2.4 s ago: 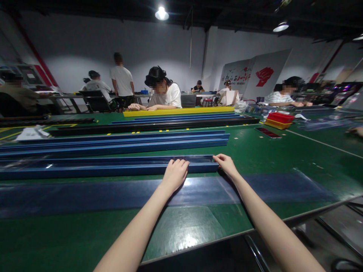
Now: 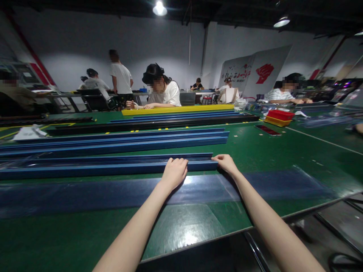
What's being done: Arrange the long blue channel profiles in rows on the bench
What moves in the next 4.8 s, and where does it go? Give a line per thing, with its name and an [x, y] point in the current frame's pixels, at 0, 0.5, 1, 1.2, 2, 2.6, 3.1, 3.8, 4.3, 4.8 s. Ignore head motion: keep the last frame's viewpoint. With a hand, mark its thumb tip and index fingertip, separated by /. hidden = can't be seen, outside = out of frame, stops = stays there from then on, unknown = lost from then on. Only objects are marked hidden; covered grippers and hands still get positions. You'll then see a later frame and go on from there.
left hand: [186, 166]/[187, 165] [187, 167]/[185, 165] [188, 167]/[183, 165] [188, 167]/[183, 165] [188, 167]/[182, 166] [187, 167]/[183, 166] [186, 168]/[182, 166] [182, 167]/[178, 166] stops
right hand: [212, 158]/[213, 163] [211, 158]/[213, 163] [211, 158]/[212, 162] [215, 157]/[213, 159] [205, 160]/[206, 162] [202, 165]/[197, 167] [205, 165]/[202, 166] [216, 163]/[211, 164] [215, 163]/[217, 164] [214, 163]/[218, 163]

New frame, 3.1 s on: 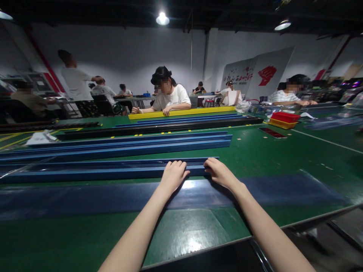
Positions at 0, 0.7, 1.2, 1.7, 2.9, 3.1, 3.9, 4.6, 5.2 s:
right hand: [208, 169]/[205, 170] [219, 167]/[214, 168] [218, 167]/[220, 168] [217, 167]/[222, 167] [200, 168]/[201, 170] [201, 168]/[201, 171] [205, 168]/[205, 169] [205, 169]/[211, 168] [205, 169]/[212, 169]

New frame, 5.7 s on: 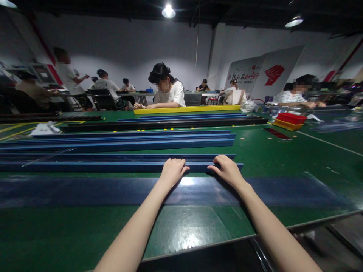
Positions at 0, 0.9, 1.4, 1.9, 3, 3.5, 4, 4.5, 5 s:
right hand: [208, 166]/[215, 167] [209, 166]/[214, 167] [206, 168]/[211, 167] [204, 167]/[207, 164] [193, 166]/[193, 166] [194, 166]/[195, 167] [203, 166]/[204, 167] [205, 165]/[208, 165] [199, 166]/[203, 167]

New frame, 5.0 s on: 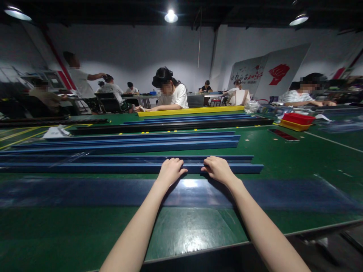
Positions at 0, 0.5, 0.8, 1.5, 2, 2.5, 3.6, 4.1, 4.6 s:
right hand: [203, 168]/[207, 169] [210, 168]/[214, 170] [210, 168]/[213, 170] [209, 168]/[211, 168] [205, 171]/[205, 167] [206, 170]/[204, 165] [205, 170]/[204, 166] [206, 170]/[203, 166] [203, 168]/[204, 169]

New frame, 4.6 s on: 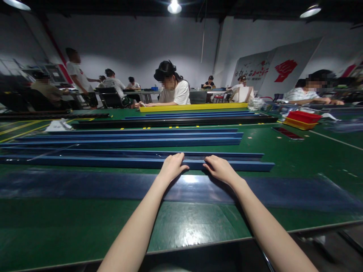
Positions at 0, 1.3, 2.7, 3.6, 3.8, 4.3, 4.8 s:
long blue channel profile: [138, 160] [138, 161] [143, 161] [147, 160] [152, 161] stops
right hand: [204, 165]/[205, 165] [201, 164]/[203, 166] [202, 166]/[204, 165] [211, 163]/[211, 165] [217, 163]/[217, 165] [218, 162]/[217, 164] [207, 164]/[209, 163]

